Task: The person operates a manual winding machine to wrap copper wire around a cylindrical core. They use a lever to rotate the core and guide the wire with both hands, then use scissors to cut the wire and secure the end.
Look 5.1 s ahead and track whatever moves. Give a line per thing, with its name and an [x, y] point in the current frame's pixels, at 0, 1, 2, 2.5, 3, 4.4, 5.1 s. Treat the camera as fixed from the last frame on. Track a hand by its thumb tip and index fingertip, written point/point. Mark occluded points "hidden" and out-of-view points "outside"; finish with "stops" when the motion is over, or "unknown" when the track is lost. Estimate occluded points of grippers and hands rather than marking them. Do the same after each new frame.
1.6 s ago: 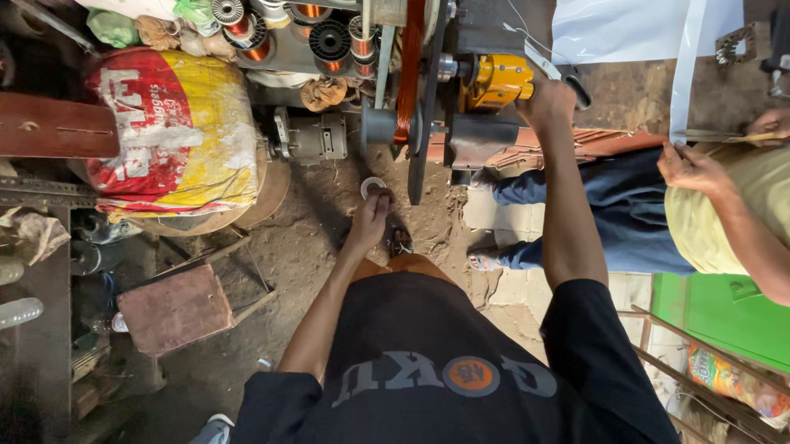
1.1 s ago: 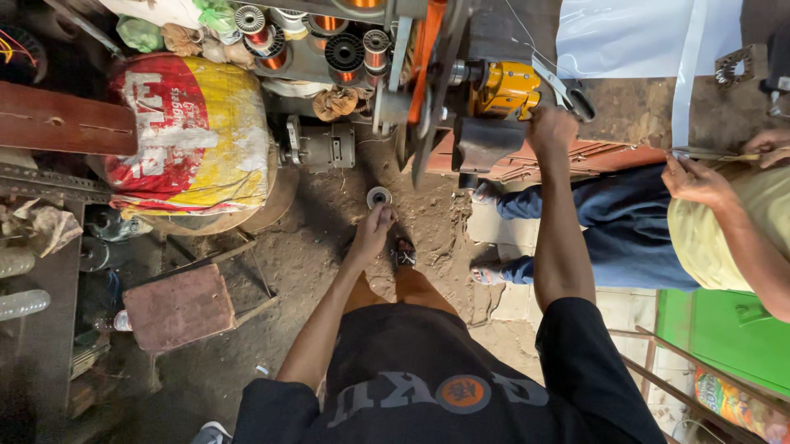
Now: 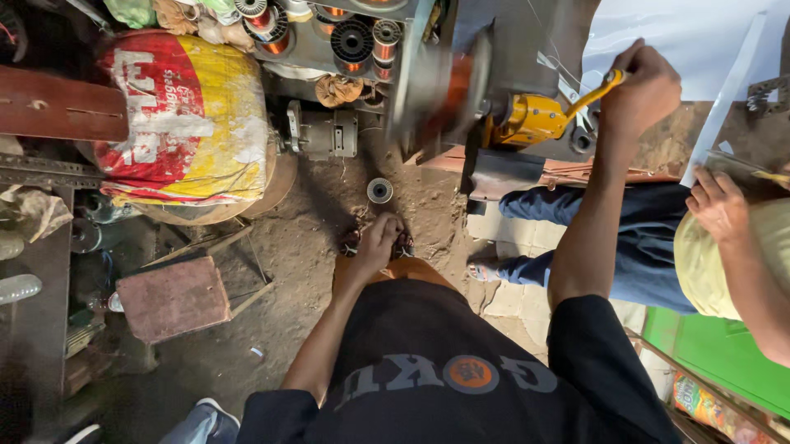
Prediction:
yellow winding machine crank handle: [592, 96] [587, 127] [574, 145] [568, 87] [552, 150] [585, 144] [553, 121]
coil former wound with copper wire: [447, 86] [440, 80] [453, 90] [441, 105] [438, 89] [450, 83] [442, 69]
right hand: [640, 45]/[623, 76] [644, 93]/[628, 118] [615, 130]/[605, 158] [586, 69]/[580, 67] [571, 150]/[569, 170] [647, 110]/[631, 139] [558, 134]/[558, 135]

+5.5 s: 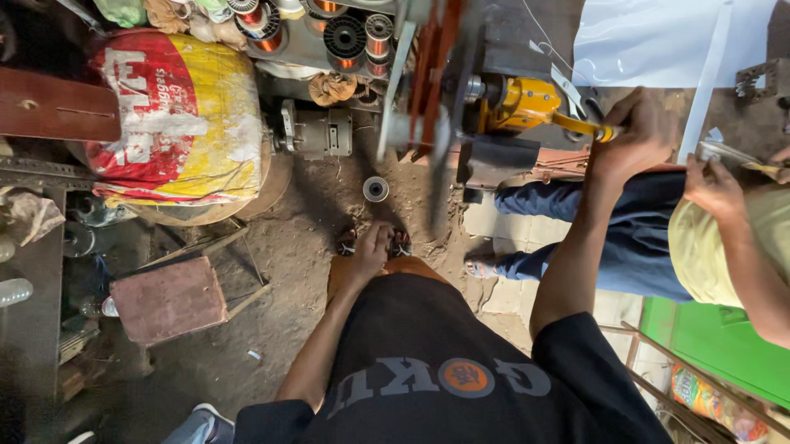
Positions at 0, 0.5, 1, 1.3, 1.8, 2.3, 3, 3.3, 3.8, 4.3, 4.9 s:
yellow winding machine crank handle: [580, 126] [557, 84] [559, 139] [587, 82] [543, 101] [585, 113] [545, 104] [566, 129] [566, 64] [548, 137] [572, 63]
coil former wound with copper wire: [430, 74] [429, 78] [447, 71] [445, 83] [439, 67] [435, 85] [438, 50] [427, 73] [434, 65] [439, 62] [441, 86]
right hand: [641, 87]/[626, 123] [556, 72]/[560, 70] [588, 134]/[582, 156] [638, 29]/[626, 60] [553, 104]/[552, 113] [641, 77]/[629, 108] [549, 127]/[546, 129] [605, 116]/[597, 139] [578, 48]/[576, 52] [562, 141]/[563, 157] [589, 39]/[588, 42]

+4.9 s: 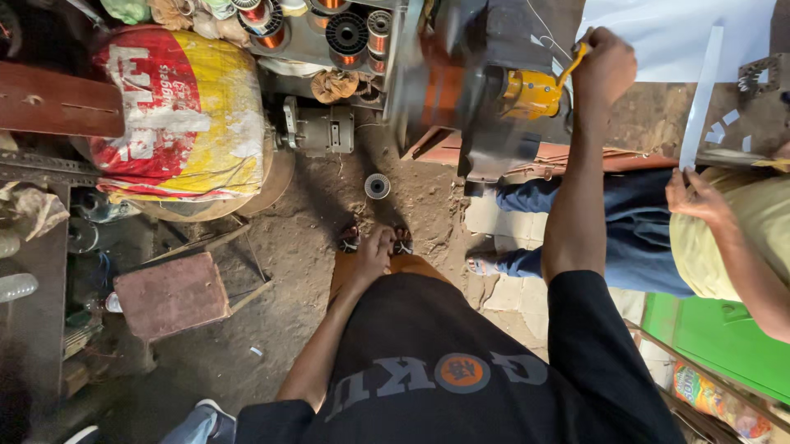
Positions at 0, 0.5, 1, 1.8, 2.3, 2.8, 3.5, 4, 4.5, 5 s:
yellow winding machine crank handle: [571, 65] [546, 129] [587, 81] [561, 133] [574, 70] [548, 127] [569, 67] [547, 125] [582, 81] [543, 104]
coil former wound with copper wire: [442, 86] [429, 69] [434, 84] [431, 73] [441, 66] [435, 69] [440, 72] [429, 70] [430, 72] [430, 62]
right hand: [588, 42]/[587, 45] [557, 130]/[559, 151] [632, 32]/[616, 56] [598, 126]/[588, 149] [595, 36]/[591, 52] [555, 136]/[556, 146] [582, 37]/[586, 51] [558, 132]/[560, 145] [623, 31]/[616, 56] [548, 122]/[544, 122]

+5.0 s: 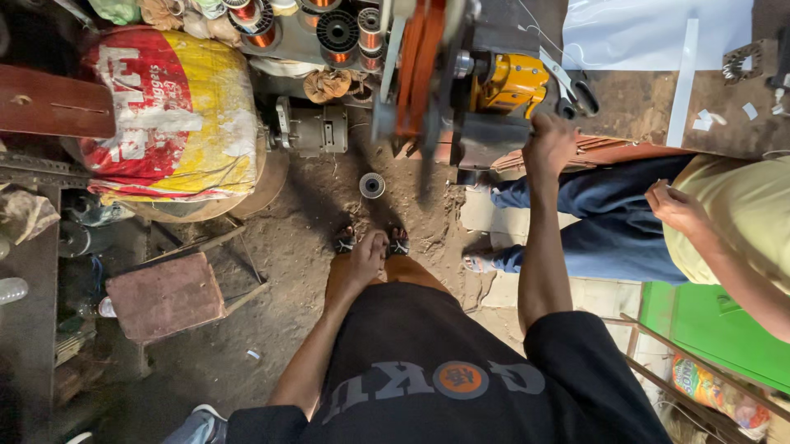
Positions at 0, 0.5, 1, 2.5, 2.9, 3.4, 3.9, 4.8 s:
yellow winding machine crank handle: [532, 106] [569, 110] [541, 90] [555, 133] [567, 68] [532, 115] [574, 99] [543, 137]
right hand: [538, 123]/[534, 124] [622, 68]/[610, 93] [538, 93]/[539, 88] [590, 119]/[584, 136] [593, 28]/[587, 48] [538, 124]/[540, 134] [628, 53]/[617, 84] [573, 135]/[568, 147]

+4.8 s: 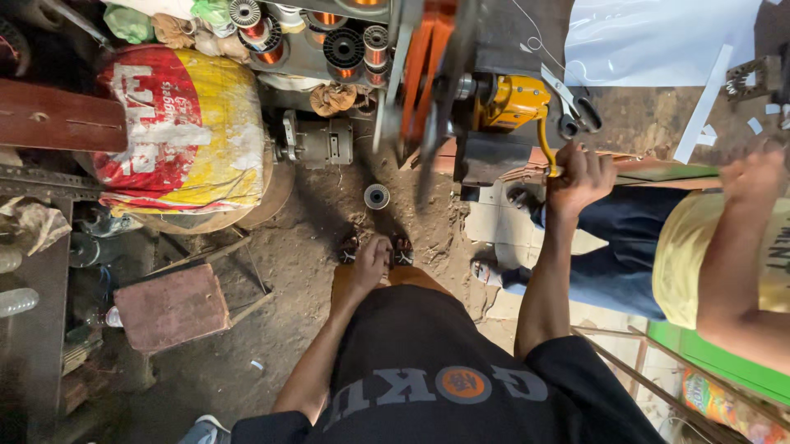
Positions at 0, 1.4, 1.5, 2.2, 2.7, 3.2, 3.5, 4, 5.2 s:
yellow winding machine crank handle: [546, 143] [558, 135] [567, 126] [549, 106] [562, 136] [563, 82] [544, 106] [564, 140] [548, 151]
coil former wound with copper wire: [426, 72] [419, 79] [422, 75] [425, 82] [422, 87] [433, 88] [419, 88] stops
right hand: [576, 140]/[571, 152] [605, 116]/[596, 129] [624, 90]/[613, 115] [544, 113]/[548, 115] [601, 117]/[598, 135] [579, 60]/[574, 63] [538, 113]/[539, 111] [608, 121]/[603, 146] [574, 146]/[570, 170]

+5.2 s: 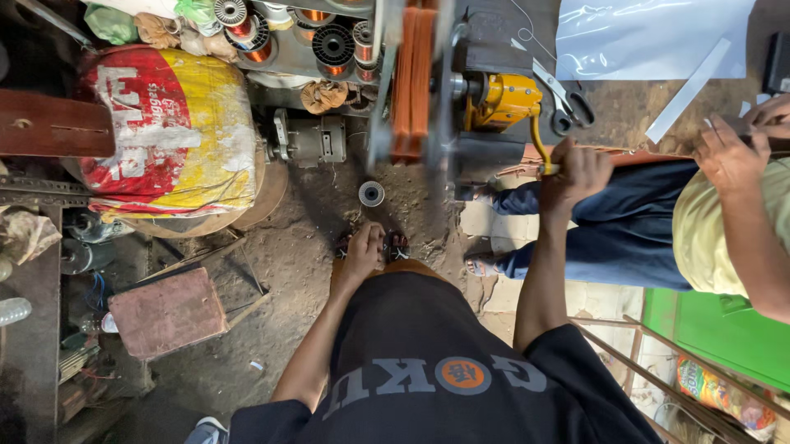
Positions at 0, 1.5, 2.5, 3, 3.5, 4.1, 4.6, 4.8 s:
yellow winding machine crank handle: [539, 141] [561, 133] [535, 138] [562, 78] [527, 108] [567, 99] [533, 98] [526, 108]
coil former wound with copper wire: [413, 81] [417, 80] [413, 75] [425, 80] [412, 62] [422, 92] [418, 79] [419, 66]
right hand: [565, 136]/[561, 160] [594, 112]/[592, 129] [558, 136]/[555, 154] [594, 34]/[585, 51] [534, 121]/[531, 122] [616, 54]/[603, 79] [533, 85]/[538, 82] [529, 132]/[530, 133]

